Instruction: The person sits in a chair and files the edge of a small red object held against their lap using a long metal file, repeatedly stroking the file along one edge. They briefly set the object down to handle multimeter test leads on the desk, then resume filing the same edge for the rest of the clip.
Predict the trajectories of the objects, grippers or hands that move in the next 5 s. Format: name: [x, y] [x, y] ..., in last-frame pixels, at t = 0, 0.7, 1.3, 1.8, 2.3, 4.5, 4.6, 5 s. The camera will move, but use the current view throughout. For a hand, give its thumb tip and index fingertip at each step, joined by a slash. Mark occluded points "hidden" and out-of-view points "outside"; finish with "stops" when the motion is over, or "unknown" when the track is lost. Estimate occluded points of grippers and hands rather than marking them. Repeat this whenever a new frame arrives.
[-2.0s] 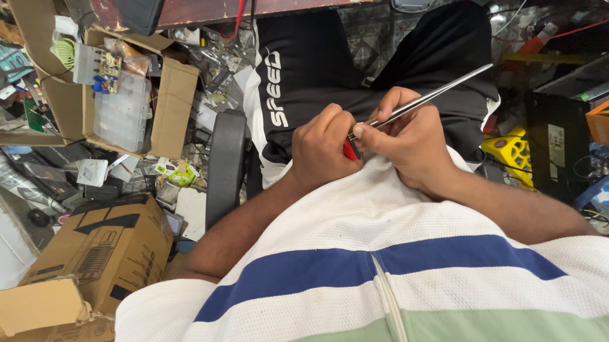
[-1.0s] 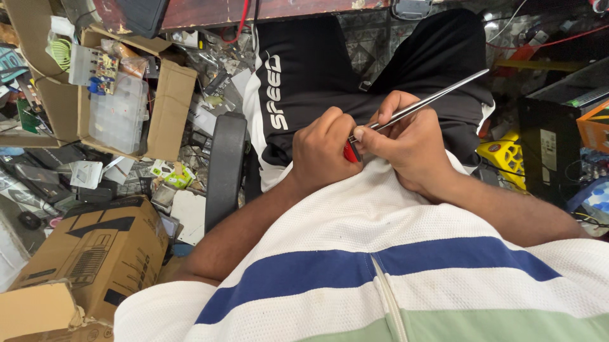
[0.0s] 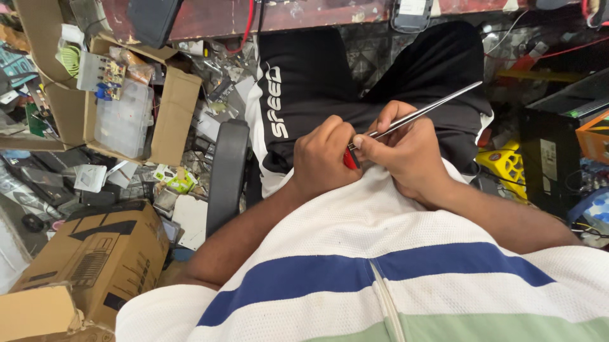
long metal tweezers: [418, 113] [417, 113] [416, 110] [417, 110] [417, 110] outside outside outside
right hand: [359, 138]/[379, 127] [358, 140]/[378, 128] [355, 146]/[377, 130] [355, 145]/[376, 132] [355, 146]/[374, 132] [446, 31]/[468, 0] [442, 27]/outside [344, 97]/[357, 75]

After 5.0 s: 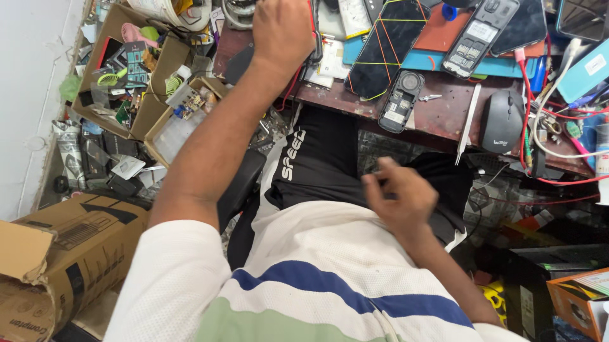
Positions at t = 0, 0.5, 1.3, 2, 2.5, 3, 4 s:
small red phone battery: hidden [266, 58] [248, 110] [125, 151] [27, 111] [189, 178] [263, 182]
grey test probe with black lead: hidden hidden hidden [270, 161] [427, 207] [516, 260] [268, 155]
grey and red test probe with red lead: hidden hidden [300, 128] [285, 168] [430, 214] [535, 230] [452, 144]
right hand: [368, 175]/[384, 158] [355, 181]/[365, 152] [285, 137]/[280, 131] [298, 198]/[299, 189] [461, 224]/[463, 212] [542, 231]/[522, 238] [427, 155]/[425, 153]

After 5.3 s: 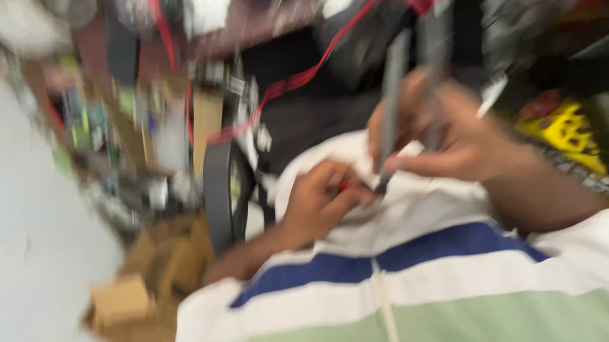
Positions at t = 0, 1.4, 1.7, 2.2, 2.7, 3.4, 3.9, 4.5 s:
small red phone battery: [344, 186] [365, 194] [370, 198] [374, 202] [369, 202] [368, 202] [370, 195] [372, 188]
grey test probe with black lead: [393, 105] [385, 116] [389, 123] [405, 138] [379, 138] [384, 135] [397, 107] [400, 100]
grey and red test probe with red lead: [435, 76] [429, 119] [437, 119] [464, 153] [454, 188] [447, 213] [447, 199] [444, 181]
left hand: [363, 193]/[355, 185] [350, 165]/[387, 150] [363, 170]/[395, 179] [359, 187]/[390, 198] [355, 184]/[374, 200] [356, 182]/[375, 200] [362, 168]/[383, 183] [366, 160]/[392, 166]
right hand: [395, 162]/[400, 114] [375, 149]/[392, 119] [382, 160]/[400, 126] [479, 168]/[463, 142] [425, 217]/[430, 189] [406, 227]/[420, 203] [396, 197]/[408, 184] [397, 186]/[410, 176]

